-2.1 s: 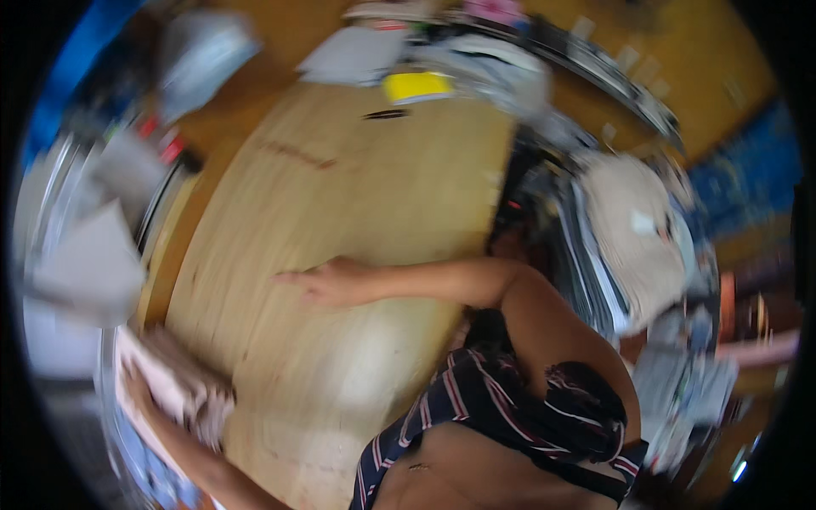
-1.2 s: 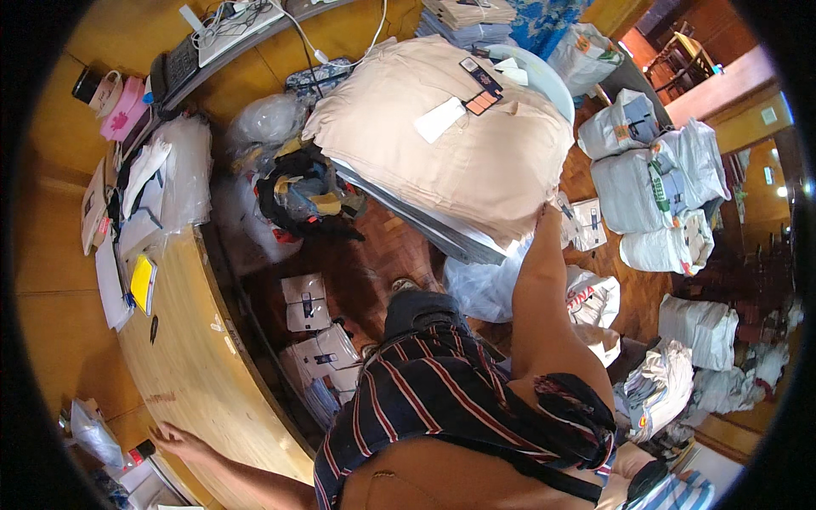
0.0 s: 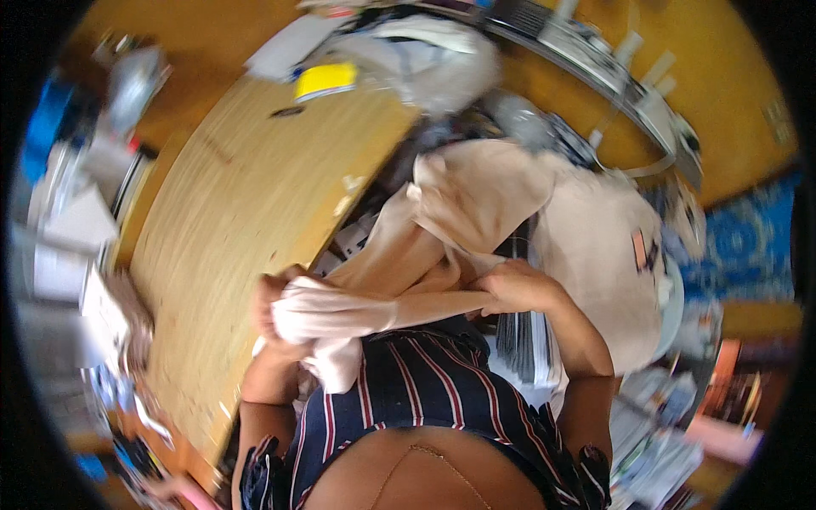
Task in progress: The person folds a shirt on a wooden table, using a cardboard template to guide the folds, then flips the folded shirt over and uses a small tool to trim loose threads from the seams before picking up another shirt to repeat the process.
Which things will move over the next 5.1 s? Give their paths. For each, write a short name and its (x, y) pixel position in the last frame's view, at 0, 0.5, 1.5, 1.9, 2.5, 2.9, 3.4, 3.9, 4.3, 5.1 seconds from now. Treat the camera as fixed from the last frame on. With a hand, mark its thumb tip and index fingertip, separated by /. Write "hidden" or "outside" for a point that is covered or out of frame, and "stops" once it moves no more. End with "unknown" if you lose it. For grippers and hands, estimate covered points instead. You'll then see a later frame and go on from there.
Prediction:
pale pink button shirt: (414, 249) (236, 353) (149, 282) (184, 278) (191, 279) (170, 291) stops
black thread snips: (287, 112) (287, 112) (298, 108) (299, 90) (250, 155) (233, 209) (219, 278) (218, 283) (218, 279) (215, 288)
left hand: (303, 311)/(294, 305) (186, 421)/(170, 405) (251, 257)/(233, 233) (206, 296)/(186, 290) (184, 297)/(172, 295) (215, 299)/(212, 308) (218, 297)/(218, 301) (222, 302)/(221, 304) stops
right hand: (477, 316)/(471, 292) (454, 198)/(456, 196) (319, 99)/(318, 93) (318, 89)/(323, 83) (268, 149)/(264, 144) (216, 226)/(219, 221) (229, 278)/(224, 267) (227, 282)/(222, 272) (227, 282)/(221, 272) (223, 288)/(216, 280)

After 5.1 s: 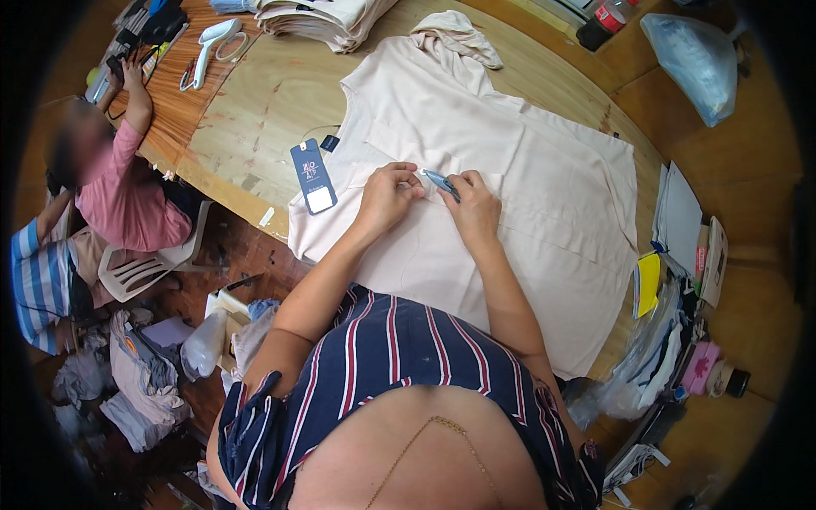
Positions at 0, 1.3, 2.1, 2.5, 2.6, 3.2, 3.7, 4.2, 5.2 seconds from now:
black thread snips: (442, 184) (427, 174) (459, 188) (455, 204) (463, 191) (428, 167) (437, 145) (419, 170) (586, 209)
left hand: (418, 191)/(414, 186) (397, 154)/(397, 154) (395, 162)/(396, 156) (378, 225)/(368, 221) (396, 218)/(392, 210) (391, 167)/(397, 159) (390, 153)/(388, 153) (358, 127)/(366, 135) (201, 188)/(195, 179)
right hand: (442, 193)/(452, 180) (427, 184)/(436, 169) (449, 194)/(462, 183) (461, 205)/(461, 199) (464, 192)/(465, 187) (420, 164)/(426, 165) (426, 148)/(431, 157) (419, 179)/(426, 167) (579, 201)/(580, 195)

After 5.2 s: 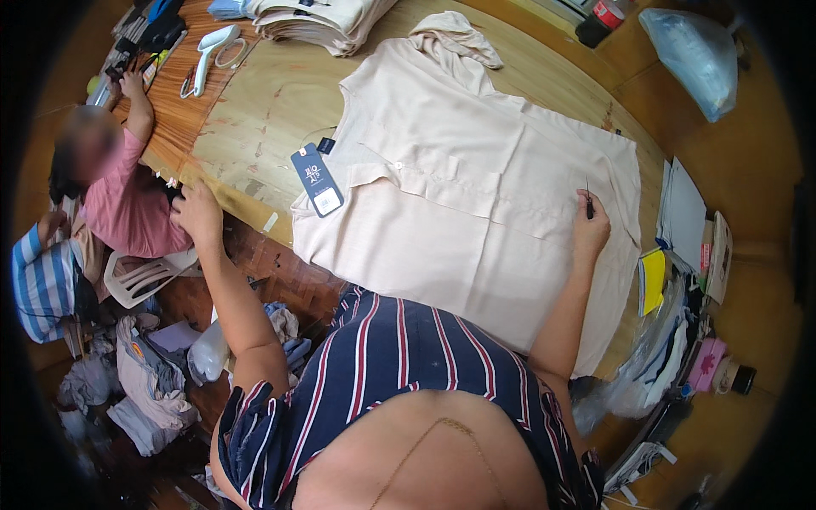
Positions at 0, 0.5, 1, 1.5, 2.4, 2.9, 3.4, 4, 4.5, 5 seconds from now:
black thread snips: (589, 207) (563, 219) (558, 232) (580, 206) (489, 189) (395, 210) (570, 201) (644, 322) stops
left hand: (203, 195)/(197, 187) (384, 154)/(390, 144) (364, 198)/(370, 190) (396, 185)/(382, 177) (345, 214)/(344, 217) (355, 223)/(360, 224) (317, 280)/(319, 268) (358, 215)/(349, 199) (362, 224)/(348, 221) (394, 222)/(393, 218)
right hand: (582, 199)/(583, 192) (571, 222)/(570, 210) (568, 232)/(566, 223) (567, 201)/(576, 192) (477, 194)/(488, 177) (400, 224)/(406, 202) (560, 206)/(571, 201) (490, 197)/(494, 189) (381, 228)/(374, 212) (404, 229)/(406, 216)

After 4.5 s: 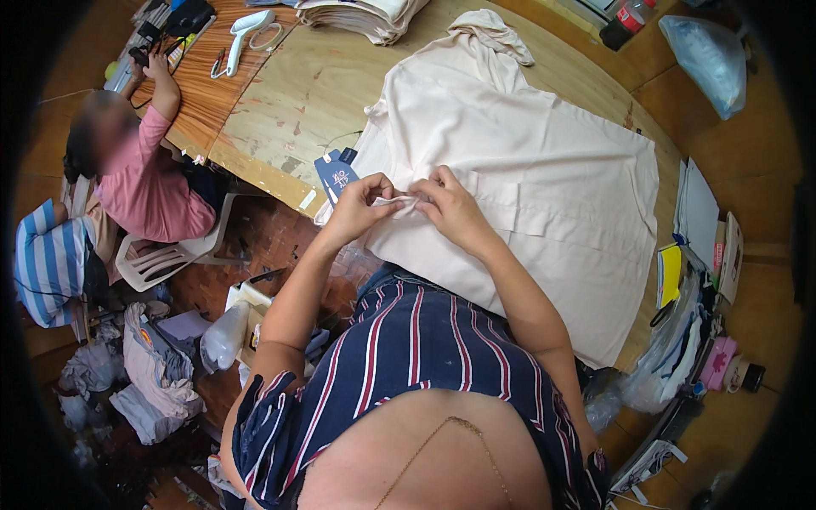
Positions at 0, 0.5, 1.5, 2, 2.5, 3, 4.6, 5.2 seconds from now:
pale pink button shirt: (497, 198) (504, 197) (514, 197) (514, 204) (499, 191) (583, 138) (527, 197) (521, 191)
left hand: (402, 203)/(388, 201) (434, 204)/(433, 199) (414, 177)/(411, 165) (407, 120)/(387, 101) (388, 97)/(365, 87) unknown
right hand: (420, 208)/(415, 192) (447, 208)/(449, 195) (482, 200)/(484, 188) (589, 233)/(606, 225) (617, 216)/(628, 208) unknown

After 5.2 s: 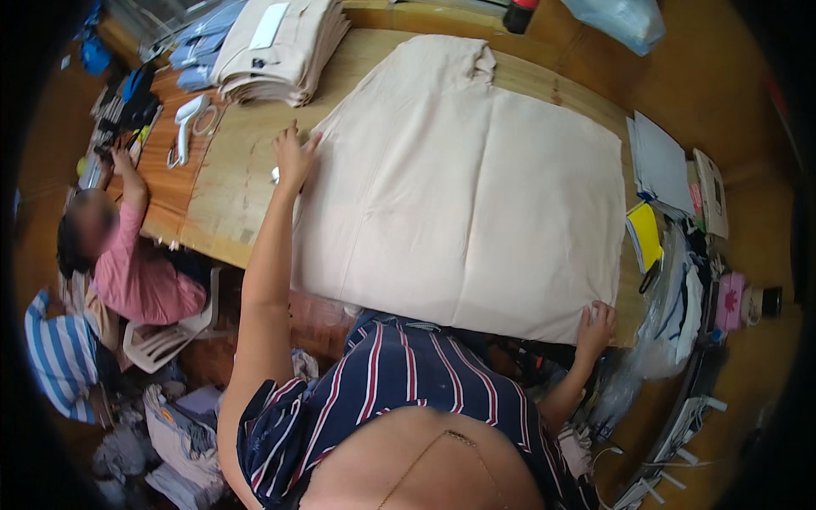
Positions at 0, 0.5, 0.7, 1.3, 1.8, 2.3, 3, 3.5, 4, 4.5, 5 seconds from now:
pale pink button shirt: (459, 204) (466, 205) (470, 204) (477, 199) (454, 206) (454, 206) (454, 206) (454, 206) (454, 206) (454, 206) (478, 192)
grey cardboard folding template: (660, 163) (660, 163) (660, 163) (660, 162) (674, 162) (380, 209) (369, 206) (367, 204) (375, 208) (370, 210) (381, 256)
left hand: (313, 139)/(299, 132) (325, 109)/(317, 109) (317, 106)/(309, 107) (264, 187)/(260, 170) (311, 218)/(298, 195) (319, 235)/(310, 210) (390, 311)/(388, 295) (299, 349)/(296, 349) (345, 272)/(327, 243) (338, 261)/(326, 242) (367, 81)/(361, 81)
right hand: (584, 311)/(594, 305) (578, 170)/(593, 153) (586, 149)/(600, 141) (658, 198)/(658, 191) (686, 232)/(686, 227) (437, 258)/(435, 253) (429, 251)/(450, 219) (428, 250)/(448, 220) (437, 258)/(455, 225) (502, 216)/(511, 193) (601, 135)/(610, 133)

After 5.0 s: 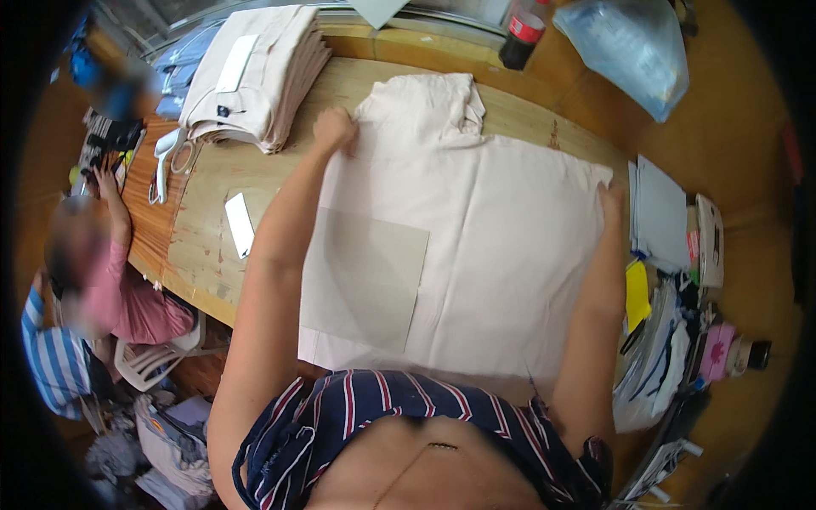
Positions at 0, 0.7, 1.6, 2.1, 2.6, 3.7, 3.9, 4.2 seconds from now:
pale pink button shirt: (459, 249) (439, 313) (409, 317) (400, 357) (425, 324) (447, 287) (449, 306) (446, 383)
left hand: (344, 124)/(337, 122) (290, 329)/(292, 290) (300, 328)/(301, 305) (294, 320)/(298, 286) (317, 267)/(315, 227) (286, 341)/(273, 325) (284, 395)/(286, 367) (197, 352)/(209, 322)
right hand: (594, 179)/(604, 175) (601, 353)/(603, 348) (435, 133)/(424, 124) (319, 483)/(293, 482) (532, 326)/(533, 302) (555, 406)/(557, 383) (564, 408)/(565, 393) (620, 406)/(623, 396)

